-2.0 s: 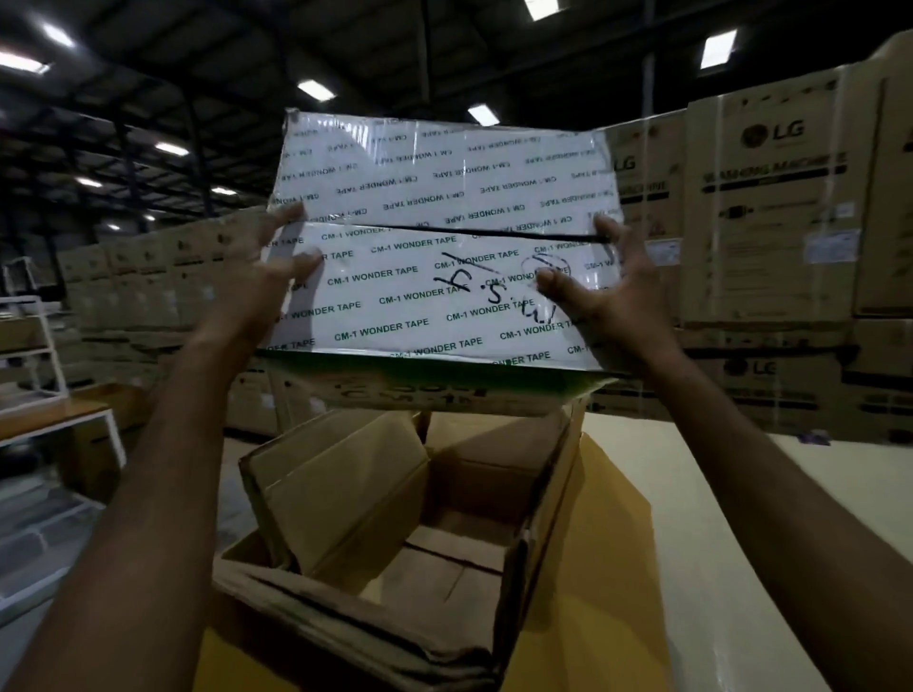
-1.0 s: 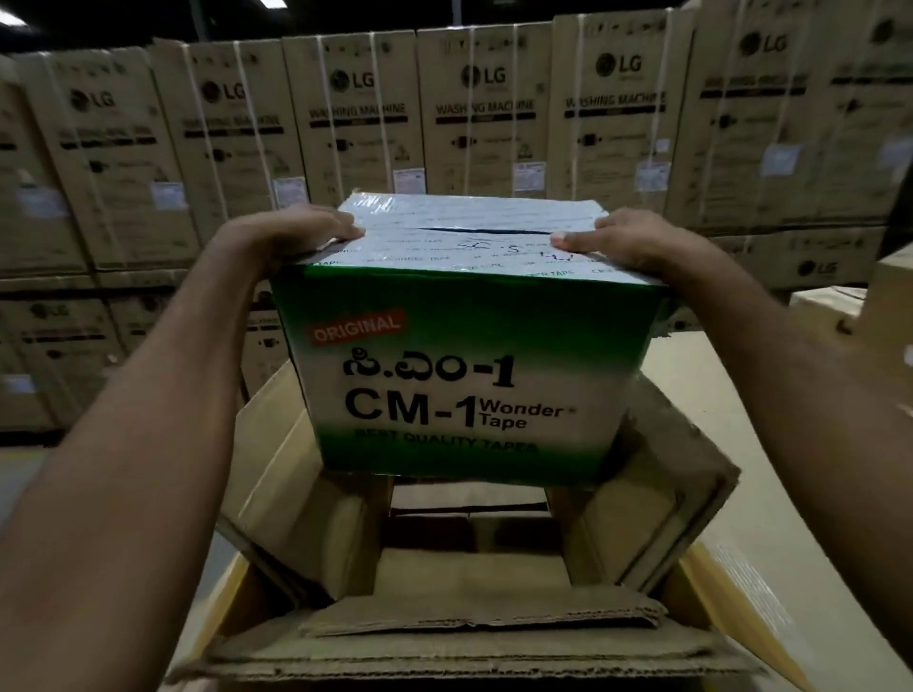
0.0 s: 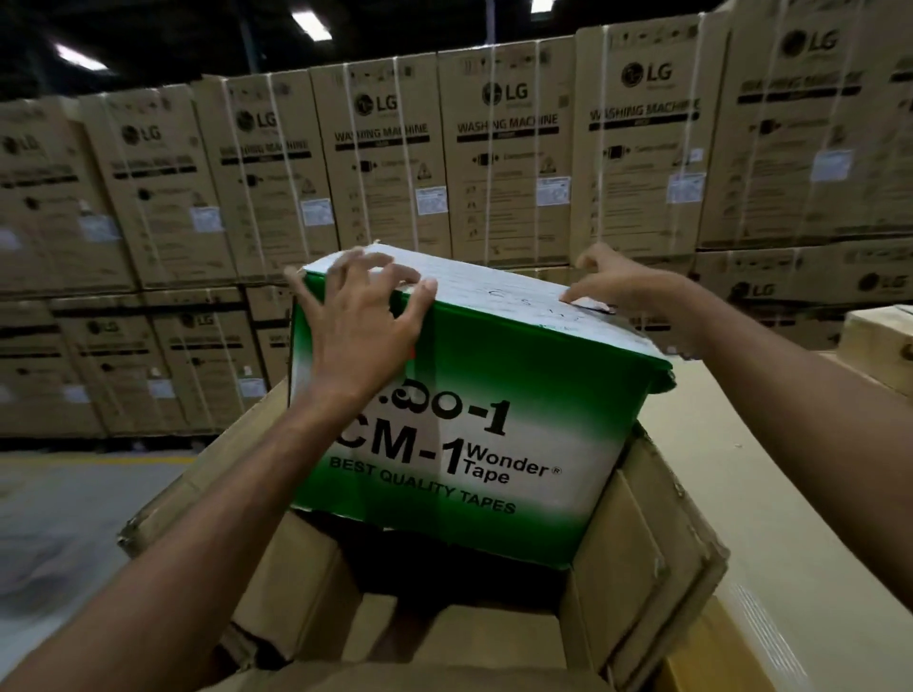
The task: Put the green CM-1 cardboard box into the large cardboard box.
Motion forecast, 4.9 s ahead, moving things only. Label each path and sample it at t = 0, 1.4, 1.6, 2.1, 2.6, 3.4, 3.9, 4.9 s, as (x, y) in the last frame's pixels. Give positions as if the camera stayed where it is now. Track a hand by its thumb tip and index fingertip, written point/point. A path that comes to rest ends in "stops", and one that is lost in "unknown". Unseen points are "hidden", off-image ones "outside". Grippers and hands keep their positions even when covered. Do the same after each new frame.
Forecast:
green CM-1 cardboard box: (471, 407) (455, 378) (477, 370) (433, 392) (432, 487) (440, 523) (438, 525) (417, 526)
left hand: (428, 280)/(411, 275) (458, 299)/(371, 257) (396, 299)/(344, 276) (346, 350)/(317, 315) (351, 361)/(331, 344) (384, 460)/(361, 439) (359, 443)/(353, 430) (234, 447)/(253, 429)
right hand: (559, 299)/(578, 286) (575, 318)/(598, 330) (568, 317)/(598, 327) (489, 345)/(532, 306) (477, 379)/(539, 374) (486, 484)/(528, 469) (462, 460)/(478, 472) (343, 464)/(334, 450)

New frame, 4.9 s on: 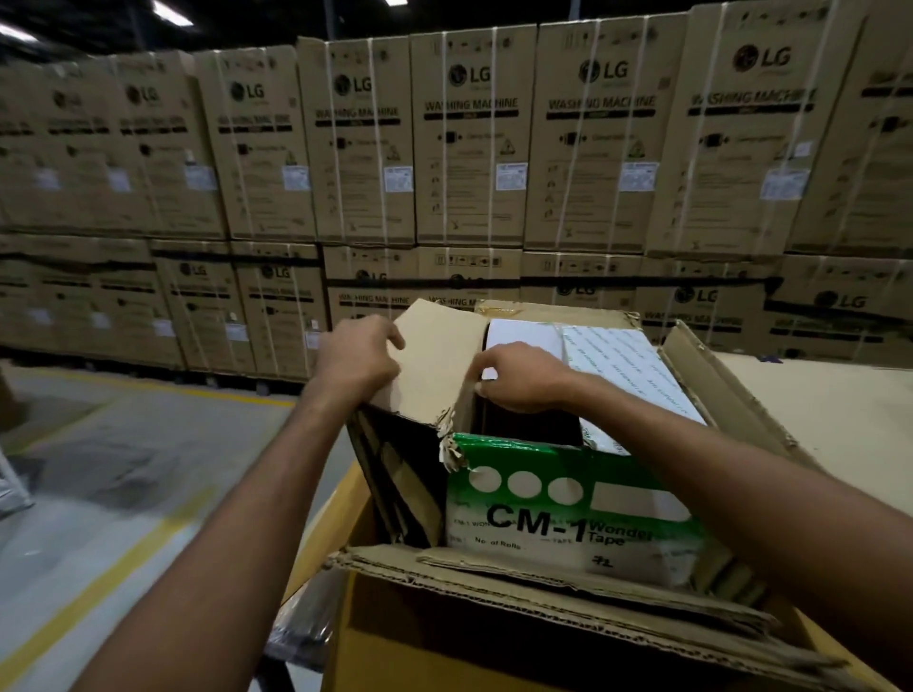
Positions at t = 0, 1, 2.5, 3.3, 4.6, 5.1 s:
green CM-1 cardboard box: (549, 449) (557, 432) (564, 458) (559, 459) (552, 457) (564, 450)
left hand: (402, 364)/(414, 352) (743, 445)/(763, 434) (550, 452)/(542, 462) (517, 438)/(534, 381) (484, 378)/(476, 331) (471, 406)/(464, 358)
right hand: (490, 390)/(476, 380) (787, 400)/(781, 394) (645, 447)/(621, 453) (571, 399)/(582, 327) (644, 393)/(641, 330) (653, 423)/(671, 406)

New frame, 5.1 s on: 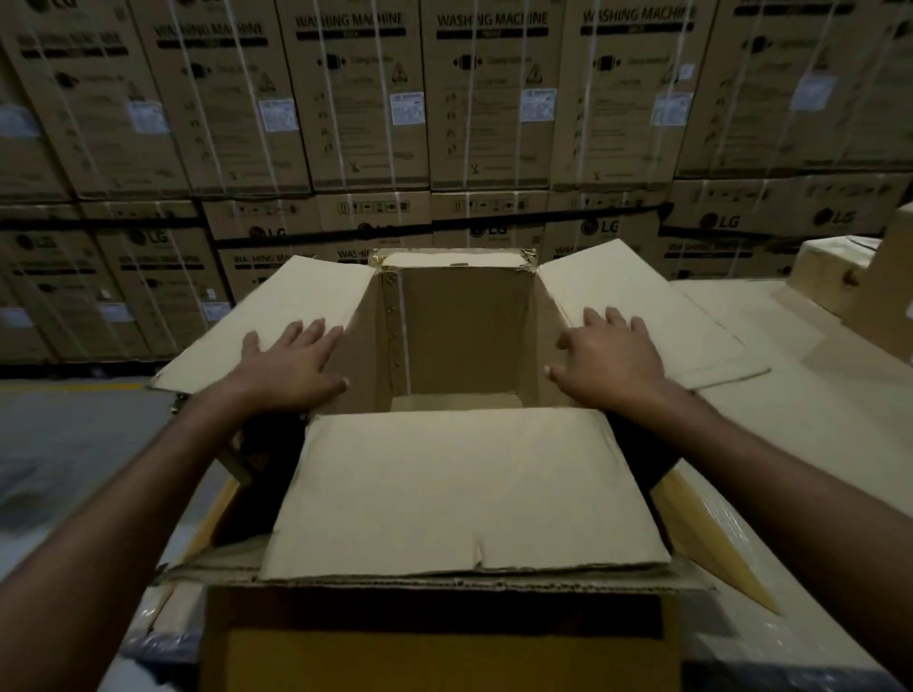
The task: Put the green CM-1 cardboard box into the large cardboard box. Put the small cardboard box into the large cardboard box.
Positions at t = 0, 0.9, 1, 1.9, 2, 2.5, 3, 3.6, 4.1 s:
green CM-1 cardboard box: (464, 399) (440, 362) stops
small brown cardboard box with label: (885, 285) (885, 285) (885, 285) (885, 285) (885, 285) (885, 285) (885, 285) outside outside
left hand: (350, 371)/(340, 319) (659, 563)/(622, 528) (741, 607)/(697, 566) outside outside outside outside outside outside
right hand: (538, 363)/(556, 343) (730, 529)/(686, 454) (794, 562)/(740, 483) outside outside outside outside outside outside

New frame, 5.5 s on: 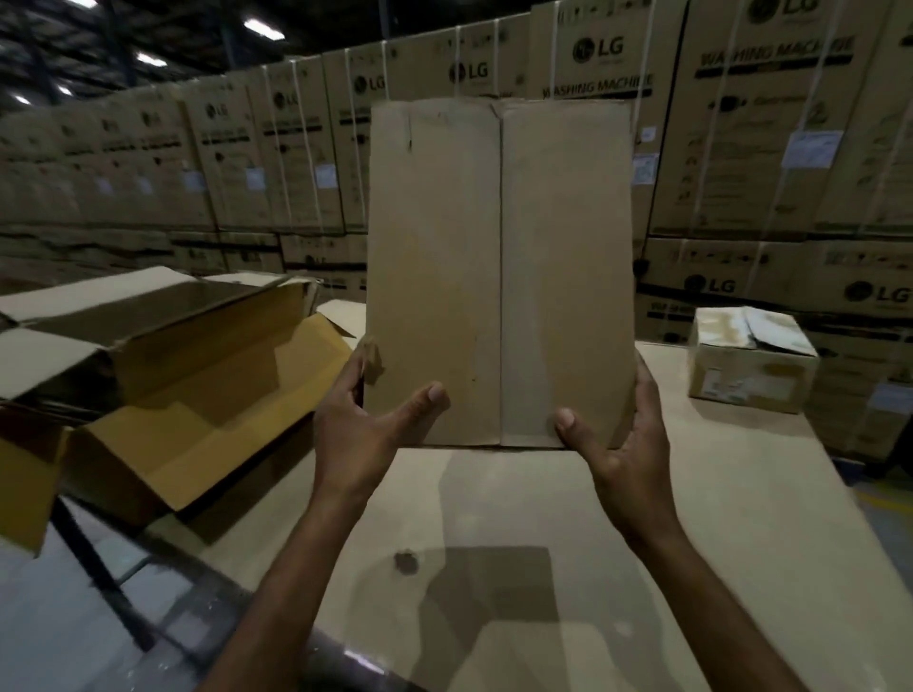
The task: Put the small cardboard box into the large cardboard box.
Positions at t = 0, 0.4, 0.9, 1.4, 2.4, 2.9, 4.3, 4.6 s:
small brown cardboard box with label: (499, 274) (406, 252) (360, 175) (218, 92) (169, 255) (175, 269) (204, 313) (217, 322)
left hand: (438, 383)/(380, 334) (258, 315)/(243, 286) (188, 211)/(175, 181) outside outside outside outside/(3, 238) (27, 289)/(36, 291)
right hand: (553, 406)/(618, 341) (408, 318)/(479, 259) (304, 193)/(369, 141) (114, 193)/(177, 147) (9, 197)/(89, 188) outside/(54, 191) (34, 273)/(50, 261) (29, 286)/(50, 288)

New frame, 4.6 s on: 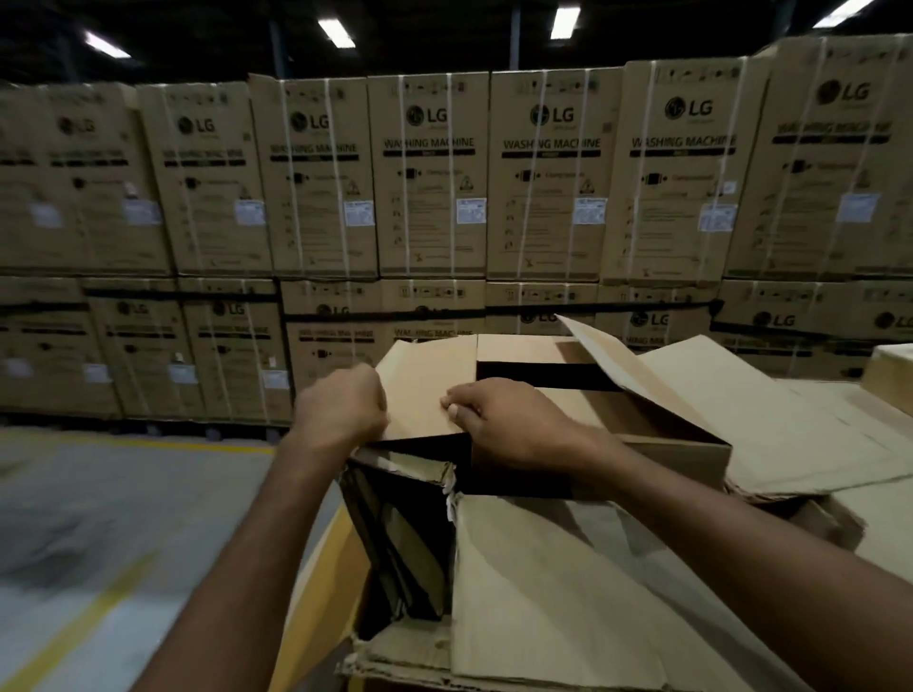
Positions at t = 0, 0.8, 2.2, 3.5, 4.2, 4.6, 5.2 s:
small brown cardboard box with label: (549, 417) (563, 416) (578, 445) (540, 483) (545, 468) (565, 451) (575, 437)
left hand: (380, 407)/(381, 408) (692, 413)/(729, 400) (556, 456)/(554, 452) (524, 339)/(526, 326) (500, 374)/(493, 344) (502, 398)/(493, 371) (544, 446)/(513, 424)
right hand: (453, 404)/(446, 401) (728, 443)/(716, 414) (689, 462)/(655, 464) (568, 357)/(555, 330) (610, 382)/(609, 350) (635, 421)/(650, 404) (696, 433)/(688, 434)

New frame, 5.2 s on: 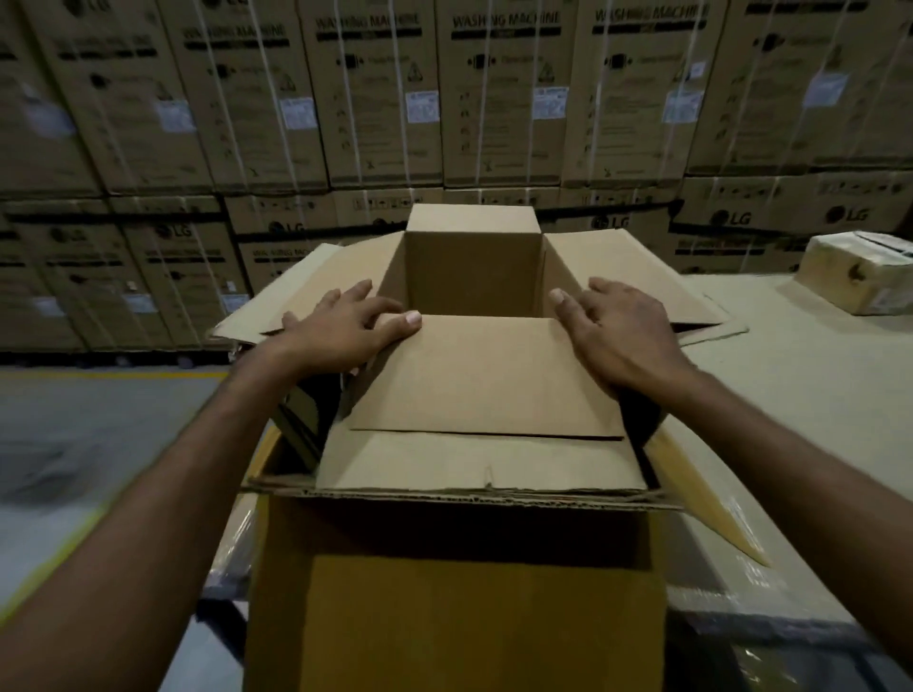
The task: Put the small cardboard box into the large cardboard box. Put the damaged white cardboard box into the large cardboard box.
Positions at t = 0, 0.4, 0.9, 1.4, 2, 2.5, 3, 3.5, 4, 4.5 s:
small brown cardboard box with label: (478, 321) (472, 295) (472, 295) (472, 295) (472, 295) (472, 295) (472, 295) (472, 295) (472, 295) hidden
left hand: (419, 319)/(404, 306) (518, 438)/(488, 389) outside/(739, 658) outside outside outside outside outside outside outside
right hand: (555, 298)/(564, 306) (614, 420)/(604, 371) outside/(902, 676) outside outside outside outside outside outside outside

